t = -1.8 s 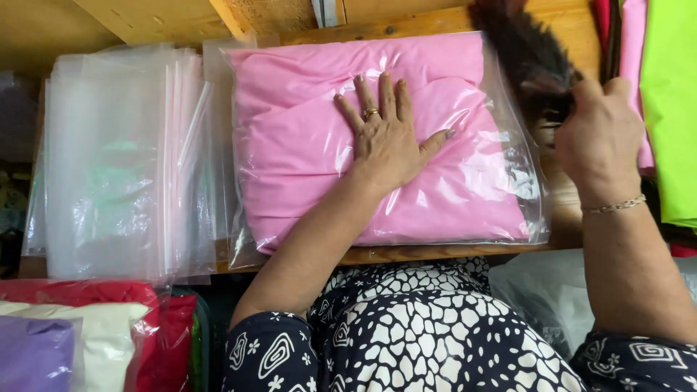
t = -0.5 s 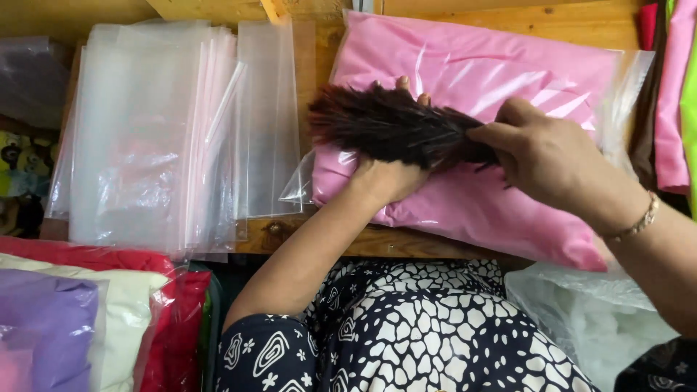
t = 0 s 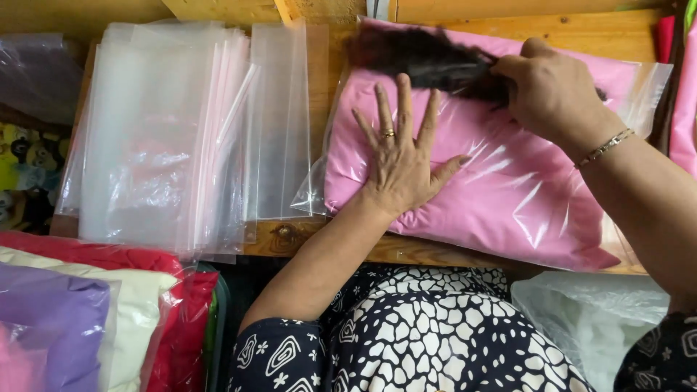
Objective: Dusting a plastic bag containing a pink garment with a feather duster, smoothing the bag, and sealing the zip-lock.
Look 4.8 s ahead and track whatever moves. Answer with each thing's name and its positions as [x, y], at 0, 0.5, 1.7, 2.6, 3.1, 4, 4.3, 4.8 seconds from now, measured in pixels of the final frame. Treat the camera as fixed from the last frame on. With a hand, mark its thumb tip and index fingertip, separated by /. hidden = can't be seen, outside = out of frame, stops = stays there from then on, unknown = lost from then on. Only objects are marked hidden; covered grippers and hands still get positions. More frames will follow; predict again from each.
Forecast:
dark feather duster: [452, 68] [481, 70] [540, 96] [562, 103] [250, 350] [346, 222] [633, 107] [543, 118]
left hand: [463, 159]/[433, 89] [450, 171]/[409, 99] [451, 158]/[408, 90] [438, 100]/[427, 73] [432, 101]/[424, 69] [427, 108]/[422, 77] [426, 103]/[419, 64] [415, 103]/[405, 67]
right hand: [511, 79]/[494, 72] [524, 82]/[509, 78] [595, 128]/[586, 113] [613, 152]/[613, 121] [270, 329]/[279, 330] [411, 218]/[394, 214] [674, 151]/[672, 148] [586, 171]/[584, 158]

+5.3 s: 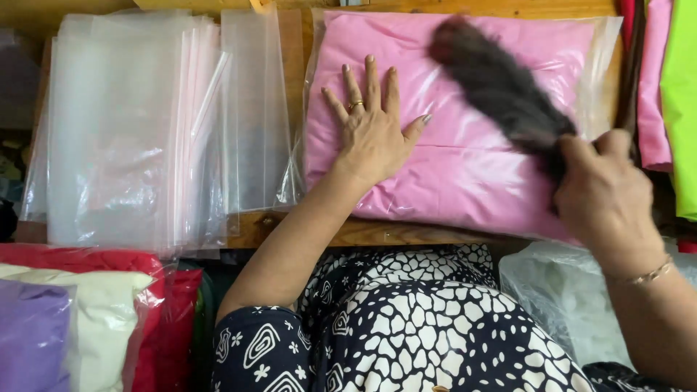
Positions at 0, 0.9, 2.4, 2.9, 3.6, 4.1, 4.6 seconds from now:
dark feather duster: [523, 109] [553, 90] [596, 65] [458, 99] [501, 76] [457, 108] [431, 114]
left hand: [425, 114]/[391, 64] [414, 83]/[386, 95] [405, 103]/[380, 61] [399, 107]/[369, 66] [403, 109]/[374, 65] [416, 115]/[390, 77] [395, 84]/[347, 37]
right hand: [575, 170]/[564, 151] [594, 149]/[595, 127] [590, 105]/[616, 81] [463, 138]/[471, 101] [512, 108]/[509, 101] [483, 140]/[469, 99] [451, 144]/[442, 110]

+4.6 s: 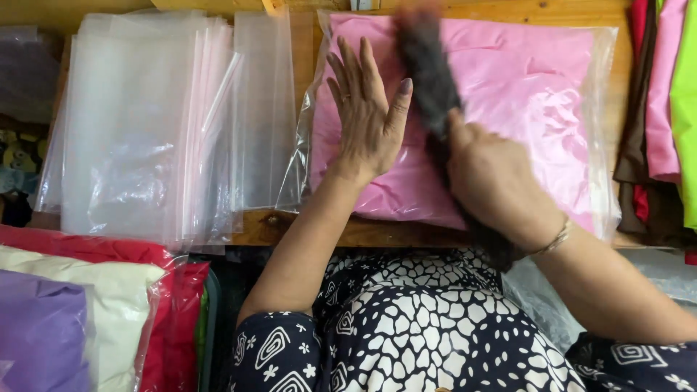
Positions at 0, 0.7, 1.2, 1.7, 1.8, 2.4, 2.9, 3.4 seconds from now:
clear zip-lock bag with pink garment: [457, 125] [463, 125] [463, 122] [460, 123] [461, 121] [453, 119] [457, 117] [444, 119]
dark feather duster: [441, 118] [468, 145] [445, 139] [459, 125] [495, 113] [635, 74] stops
left hand: [406, 86]/[360, 38] [427, 113]/[394, 63] [426, 125]/[384, 58] [429, 133]/[408, 93] [440, 127]/[414, 71] [434, 122]/[408, 70] [427, 119]/[397, 74] [466, 56]/outside
right hand: [460, 147]/[452, 112] [487, 183]/[479, 143] [469, 176]/[453, 137] [484, 160]/[470, 127] [505, 143]/[506, 137] [494, 133]/[536, 84] [531, 75]/[547, 51] [525, 57]/[535, 41]

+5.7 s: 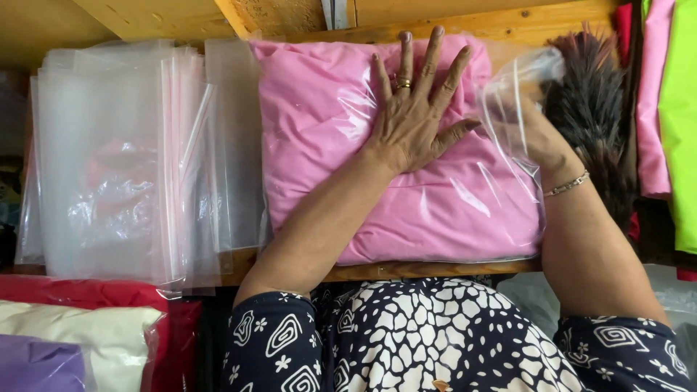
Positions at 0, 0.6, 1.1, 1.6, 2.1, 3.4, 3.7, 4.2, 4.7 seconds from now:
clear zip-lock bag with pink garment: [397, 152] [410, 149] [400, 161] [393, 165] [389, 170] [356, 156] [359, 180] [357, 182] [352, 181]
left hand: [475, 124]/[466, 52] [471, 120]/[458, 62] [462, 134]/[440, 65] [515, 126]/[508, 68] [509, 133]/[502, 83] [367, 69]/[348, 34] [393, 74]/[406, 35] [478, 92]/[465, 48] [469, 101]/[465, 59]
right hand: [491, 122]/[480, 113] [509, 159]/[551, 123] [541, 223]/[538, 205] [560, 125]/[586, 97] [500, 135]/[530, 80] [451, 173]/[481, 115] [481, 143]/[494, 114] [494, 178]/[507, 186] [501, 220]/[503, 231]

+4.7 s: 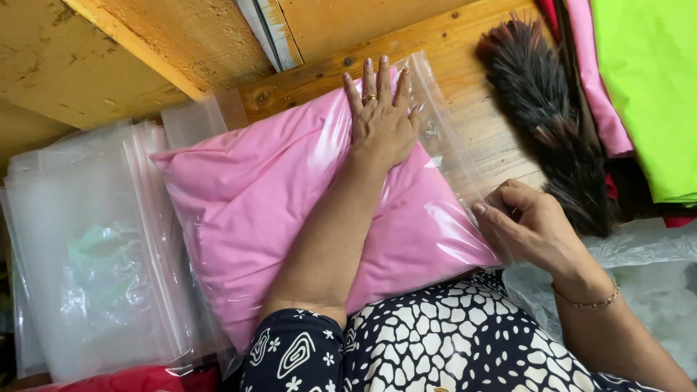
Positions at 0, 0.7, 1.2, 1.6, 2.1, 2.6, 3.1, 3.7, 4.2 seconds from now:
clear zip-lock bag with pink garment: [329, 207] [329, 207] [327, 204] [330, 202] [332, 193] [338, 188] [338, 187] [334, 189] [332, 192]
left hand: [420, 105]/[406, 67] [421, 98]/[403, 62] [425, 97]/[406, 55] [433, 103]/[407, 71] [379, 82]/[385, 81] [438, 57]/[417, 55] [441, 46]/[432, 53] [438, 42]/[435, 45] [436, 39]/[434, 42]
right hand: [477, 210]/[482, 220] [514, 249]/[503, 245] [504, 254]/[505, 244] [511, 252]/[514, 234] [497, 261]/[498, 254] [497, 262]/[497, 257] [497, 265]/[498, 263] [498, 267]/[498, 263] [516, 269]/[515, 262]

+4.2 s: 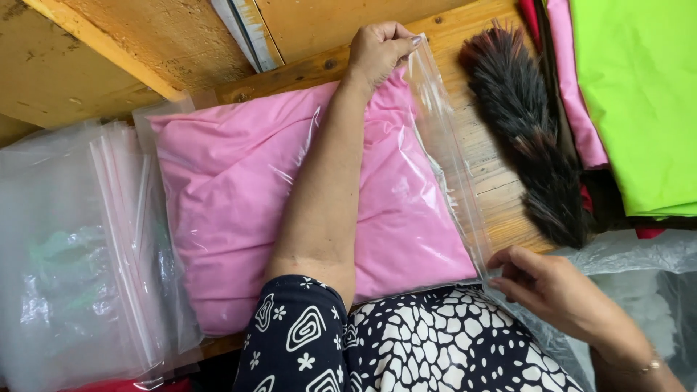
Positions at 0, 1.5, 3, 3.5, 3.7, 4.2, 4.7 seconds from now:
left hand: [419, 43]/[417, 46] [417, 46]/[411, 53] [416, 51]/[414, 55] [414, 48]/[412, 52] [414, 42]/[411, 49] [420, 67]/[420, 55] [424, 67]/[423, 59]
right hand: [495, 279]/[495, 271] [415, 64]/[425, 74] [419, 81]/[431, 90] [426, 73]/[435, 86] [421, 70]/[433, 83] stops

